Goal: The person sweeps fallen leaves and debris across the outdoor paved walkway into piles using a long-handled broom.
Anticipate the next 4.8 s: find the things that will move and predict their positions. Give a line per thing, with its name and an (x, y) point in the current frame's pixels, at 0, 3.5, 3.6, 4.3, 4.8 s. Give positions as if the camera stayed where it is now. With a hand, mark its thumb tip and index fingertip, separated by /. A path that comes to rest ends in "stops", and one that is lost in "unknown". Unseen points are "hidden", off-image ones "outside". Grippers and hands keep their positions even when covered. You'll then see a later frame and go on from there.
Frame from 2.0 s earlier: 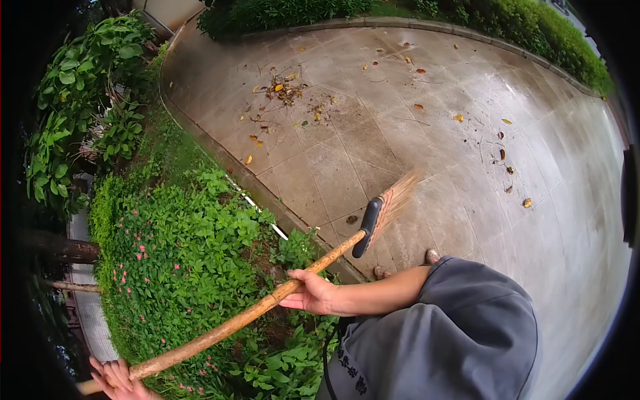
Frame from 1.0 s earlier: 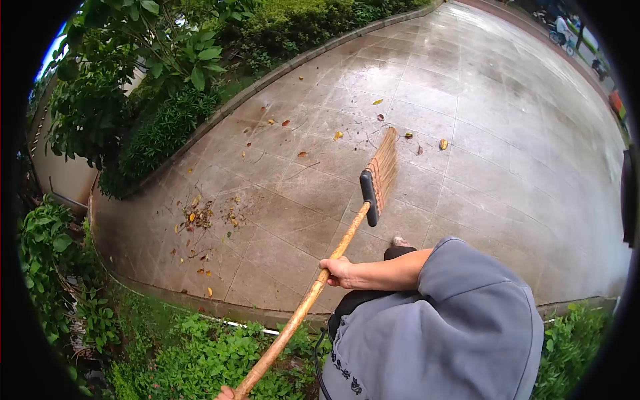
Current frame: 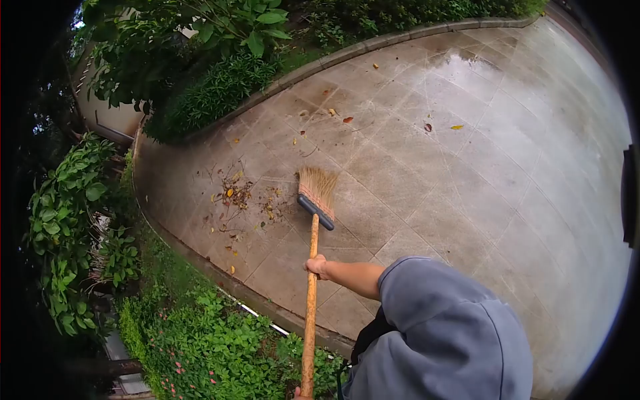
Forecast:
long-handled straw broom: hidden (312, 51) (325, 39) (278, 44) (242, 69)

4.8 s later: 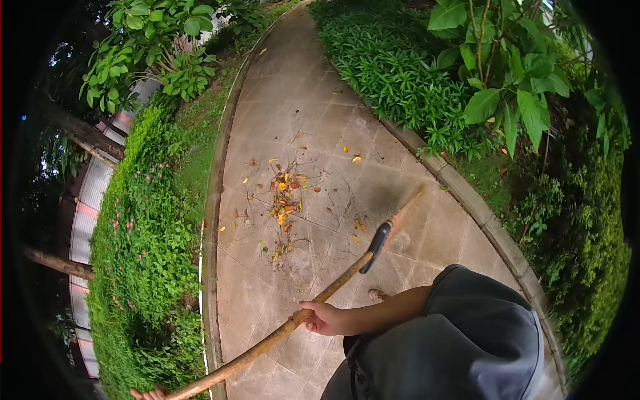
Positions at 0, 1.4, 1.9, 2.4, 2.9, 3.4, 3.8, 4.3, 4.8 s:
long-handled straw broom: (310, 307) (350, 163) (373, 141) (391, 124) (370, 101) (349, 125) (312, 146) (283, 161) (251, 179)
pile of fallen leaves and twigs: (284, 197) (284, 197) (284, 197) (284, 197) (284, 197) (284, 197) (250, 122) (304, 111) (304, 111)
left hand: (124, 382)/(129, 377) (321, 220)/(331, 214) unknown
right hand: (301, 300)/(301, 307) (348, 175)/(354, 177) unknown

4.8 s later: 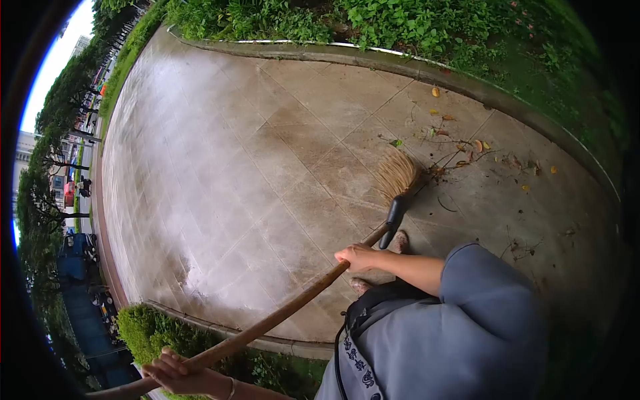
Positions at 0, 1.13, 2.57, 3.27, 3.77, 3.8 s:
long-handled straw broom: (330, 277) (321, 145) (475, 75) (533, 141) (561, 192) (564, 198)
left hand: (151, 371)/(161, 368) (82, 202)/(96, 197) outside unknown
right hand: (348, 266)/(346, 262) (343, 173)/(343, 167) (466, 106)/(465, 103) unknown

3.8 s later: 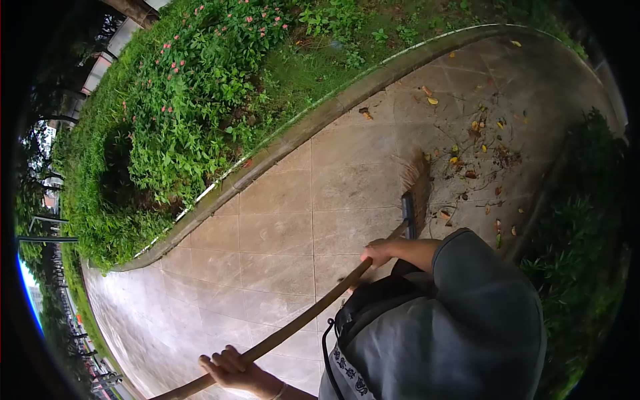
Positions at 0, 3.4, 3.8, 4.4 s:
long-handled straw broom: (352, 278) hidden hidden (498, 62)

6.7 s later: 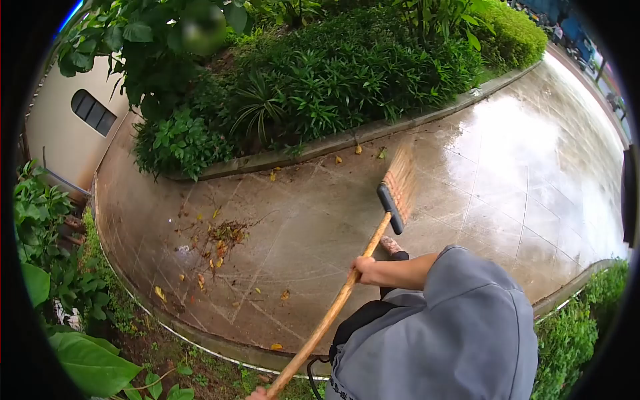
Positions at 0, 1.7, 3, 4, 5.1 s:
long-handled straw broom: hidden (317, 241) (247, 230) (184, 208) (175, 175)

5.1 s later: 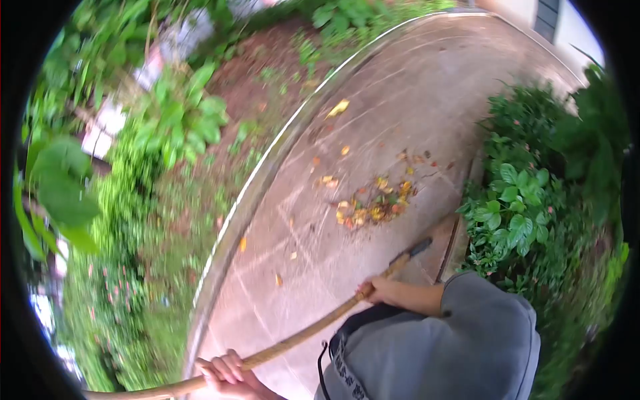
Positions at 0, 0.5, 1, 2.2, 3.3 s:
long-handled straw broom: (342, 310) (367, 297) (391, 282) (440, 220) (331, 309)
pile of fallen leaves and twigs: (376, 202) (376, 202) (399, 158) (477, 104) (477, 104)

